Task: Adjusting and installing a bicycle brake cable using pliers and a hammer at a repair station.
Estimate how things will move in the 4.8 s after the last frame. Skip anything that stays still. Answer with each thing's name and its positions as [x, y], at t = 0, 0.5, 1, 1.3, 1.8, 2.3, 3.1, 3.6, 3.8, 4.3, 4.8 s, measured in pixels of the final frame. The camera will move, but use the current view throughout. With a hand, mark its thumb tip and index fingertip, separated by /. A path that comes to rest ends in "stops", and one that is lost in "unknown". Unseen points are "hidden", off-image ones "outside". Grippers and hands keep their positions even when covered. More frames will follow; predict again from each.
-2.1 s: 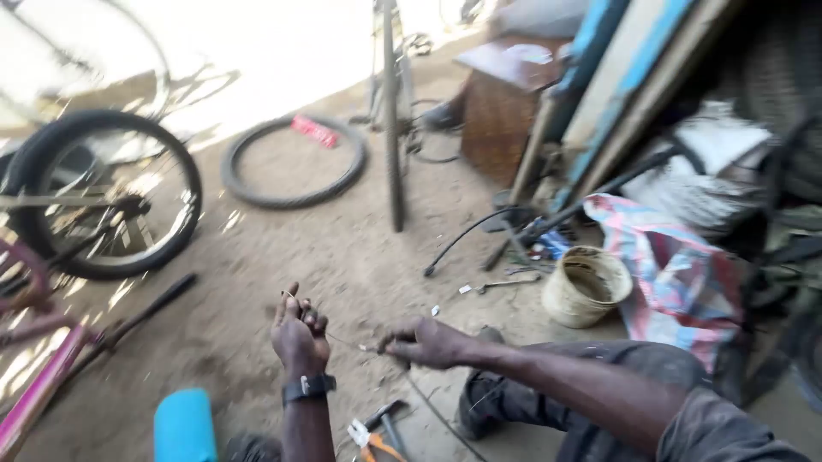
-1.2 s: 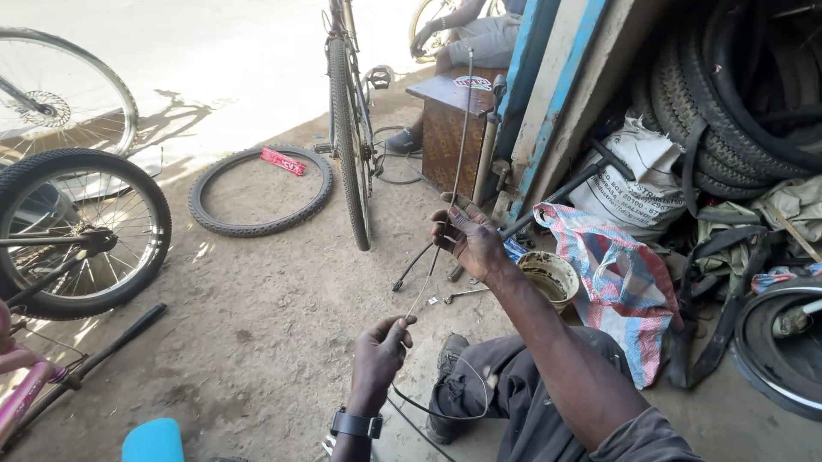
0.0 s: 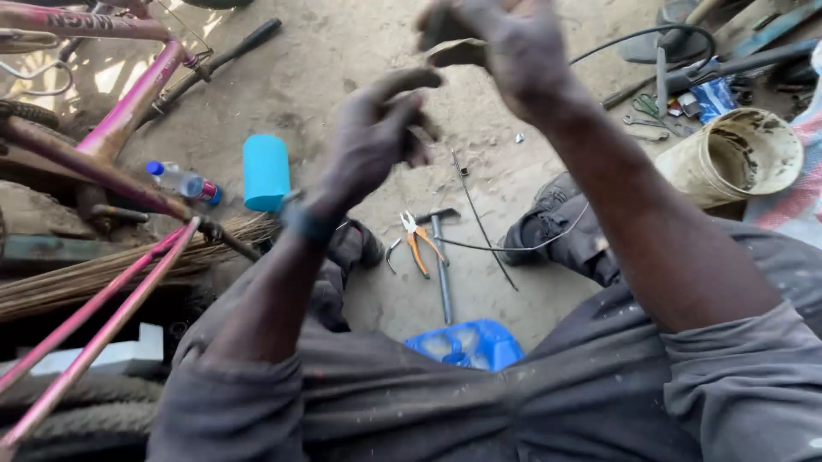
thin steel brake wire: [572, 225] [383, 174] [384, 192] [367, 188] [383, 235] [388, 236] [387, 250] [395, 242] [393, 248] [388, 249] [388, 254]
long black cable housing: [482, 225] [482, 222] [472, 145] [489, 29] [451, 88] [455, 84] [451, 96] [463, 114] [477, 122] stops
grey cable housing: outside [412, 64] [392, 68] [374, 23] [435, 77] [443, 97] [441, 109] [461, 111] [475, 123] stops
short black cable housing: [469, 245] [377, 215] hidden hidden hidden hidden hidden hidden hidden hidden hidden
left hand: [420, 96]/[441, 77] [390, 152]/[407, 148] [373, 149]/[387, 145] [367, 146]/[382, 140] [395, 192]/[413, 180] [403, 200]/[419, 190] [405, 212]/[425, 206] [408, 229]/[420, 233] [411, 239]/[419, 240] [410, 232]/[419, 236] [414, 236]/[418, 242]
right hand: outside [471, 197]/[476, 197] [468, 139]/[469, 139] outside [457, 51]/[454, 47] [462, 54]/[464, 49] [457, 62]/[461, 51] [480, 45]/[482, 21] [510, 30]/[506, 19] [493, 45]/[482, 37] [492, 48]/[481, 40]

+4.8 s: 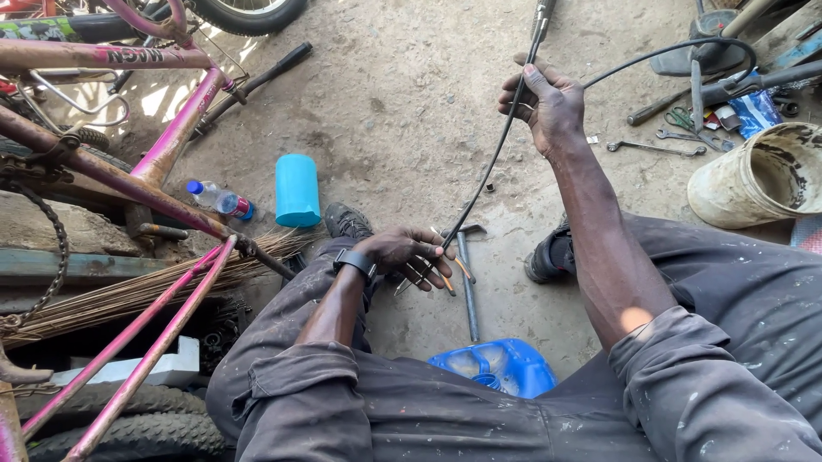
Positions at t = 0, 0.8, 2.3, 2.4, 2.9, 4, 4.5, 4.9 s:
thin steel brake wire: [417, 269] [422, 245] [357, 184] [364, 181] [396, 188] [462, 137] [553, 187] [584, 195]
long black cable housing: [505, 135] [505, 149] [483, 272] stops
grey cable housing: [502, 137] [473, 152] [168, 13] [201, 11] [175, 20] [417, 146] stops
short black cable housing: hidden hidden hidden hidden hidden [518, 110] [591, 156] [630, 68]
left hand: [444, 252]/[447, 258] [420, 204]/[434, 204] [197, 123]/[211, 119] [221, 122]/[235, 115] [206, 132]/[223, 126] [455, 139]/[466, 155] [545, 202]/[561, 196] [578, 233]/[595, 227]
right hand: [526, 68]/[514, 59] [576, 93]/[567, 82] [544, 159]/[546, 166] [557, 149]/[564, 163] [555, 141]/[555, 146] [482, 128]/[483, 121] [568, 135]/[549, 125] [602, 77]/[609, 69]

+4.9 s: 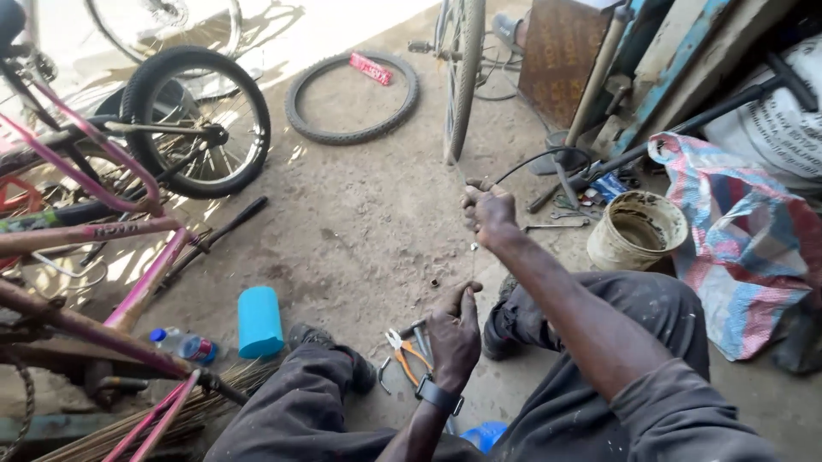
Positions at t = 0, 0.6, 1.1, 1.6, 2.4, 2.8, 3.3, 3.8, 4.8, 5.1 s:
thin steel brake wire: [474, 267] [480, 303] [375, 343] [347, 255] [364, 275] [389, 291] [391, 290] [374, 285] [319, 286] [320, 291]
short black cable housing: [465, 184] [504, 174] [483, 266] [469, 327] [460, 372] stops
left hand: [468, 292]/[480, 286] [471, 325]/[485, 317] [366, 351]/[382, 342] [344, 261]/[356, 257] [359, 285]/[371, 285] [379, 311]/[385, 309] [383, 313]/[393, 317] [376, 306]/[383, 309] [325, 275]/[324, 282] [322, 277]/[325, 286]
right hand: [466, 189]/[468, 184] [503, 170]/[499, 171] [526, 202]/[518, 205] [467, 325]/[467, 327] [371, 235]/[366, 240] [412, 205]/[403, 206] [412, 206]/[401, 208] [413, 199]/[413, 196] [339, 268]/[335, 263] [337, 267]/[332, 261]

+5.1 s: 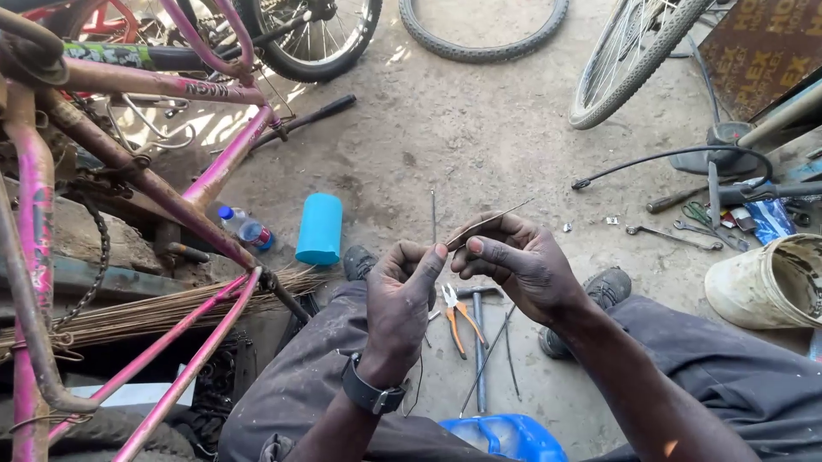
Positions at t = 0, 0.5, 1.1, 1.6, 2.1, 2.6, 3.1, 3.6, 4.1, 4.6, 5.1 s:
orange-handled pliers: [457, 316] [457, 316] [457, 316] [457, 316] [457, 316] [454, 317] [509, 279] [515, 294] [507, 290] [519, 285] [515, 287]
thin steel brake wire: [437, 263] [433, 268] [433, 297] [438, 261] [405, 259] [403, 260] [421, 288] [449, 302] [441, 303] [446, 303] [439, 306]
left hand: [445, 246]/[442, 257] [437, 247]/[445, 259] [426, 250]/[472, 253] [446, 249]/[456, 244] [410, 251]/[420, 246] [404, 251]/[415, 244] [437, 259]/[448, 250] [476, 271]/[489, 270] [472, 273]/[480, 268] [477, 270]/[488, 262] [473, 269]/[484, 263]
right hand: [470, 242]/[462, 229] [475, 228]/[462, 225] [480, 220]/[475, 227] [470, 270]/[469, 267] [462, 326]/[468, 318] [467, 319]/[470, 329] [549, 331]/[538, 314] [526, 347]/[529, 327] [511, 317]/[516, 323] [520, 310]/[526, 324] [521, 313]/[520, 307]

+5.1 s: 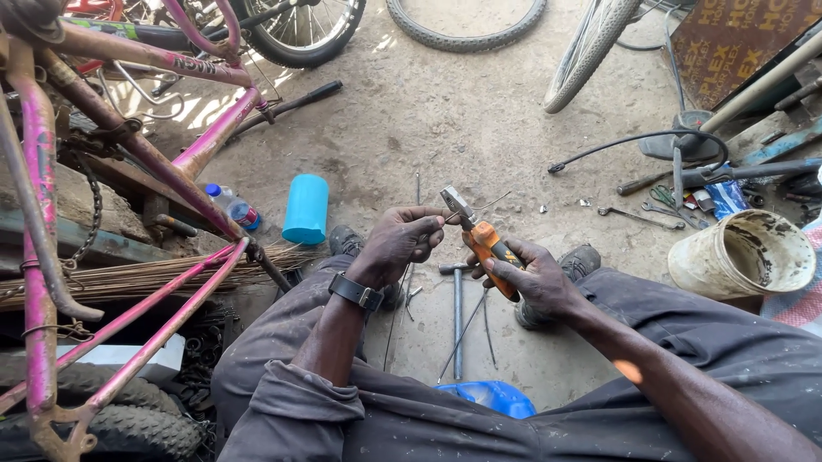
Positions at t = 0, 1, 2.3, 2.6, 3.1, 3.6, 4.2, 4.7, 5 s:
orange-handled pliers: [482, 239] [553, 234] [468, 272] [479, 272] [424, 180] [416, 198] [424, 193] [415, 197] [427, 205]
metal-handled hammer: [459, 320] [459, 320] [459, 320] [459, 320] [459, 320] [459, 312] [468, 308] [529, 161] [521, 247]
thin steel brake wire: [414, 254] [552, 198] [421, 262] [432, 263] [402, 220] [376, 182] [381, 181] [368, 187] [375, 196]
left hand: [443, 220]/[454, 216] [484, 204]/[483, 179] [491, 280]/[487, 274] [497, 284]/[492, 282] [429, 212]/[415, 219] [415, 217]/[404, 222] [417, 212]/[409, 221] [415, 225]/[403, 230] [427, 235]/[413, 239]
right hand: [486, 260]/[486, 257] [541, 258]/[553, 270] [480, 258]/[475, 234] [476, 246]/[480, 233] [460, 309]/[468, 313] [454, 318]/[458, 324] [464, 321]/[468, 324] [521, 206]/[526, 210] [502, 276]/[503, 267]

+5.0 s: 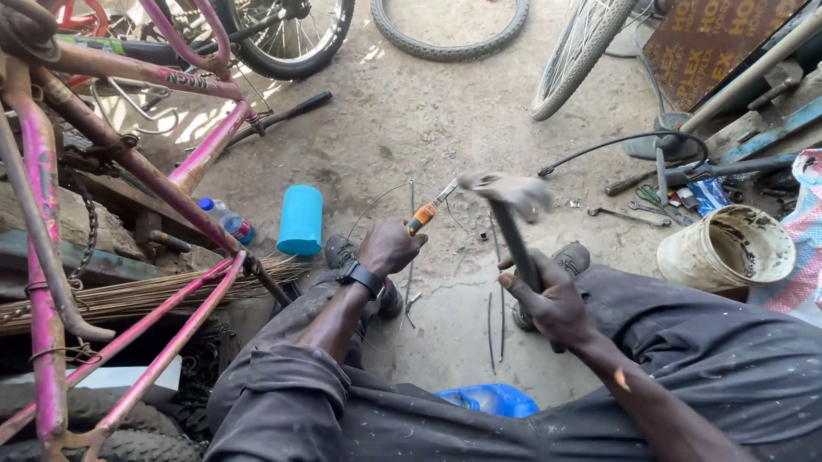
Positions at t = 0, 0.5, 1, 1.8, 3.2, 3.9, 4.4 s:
orange-handled pliers: [425, 213] [419, 219] [429, 219] [403, 201] [442, 347] stops
metal-handled hammer: [520, 250] [604, 250] [566, 230] [500, 248] [495, 306] stops
thin steel brake wire: [372, 205] [376, 204] hidden hidden [419, 184] [480, 212] [526, 217]
left hand: [426, 242]/[412, 247] [427, 243]/[407, 245] [432, 241]/[415, 240] [415, 226]/[413, 232] [450, 238]/[442, 227] [484, 203]/[498, 202] [528, 221]/[536, 210]
right hand: [502, 280]/[503, 271] [536, 276]/[525, 274] [536, 267]/[529, 256] [504, 268]/[507, 271] [381, 217]/[370, 236] [515, 208]/[507, 188] [542, 207]/[537, 209]

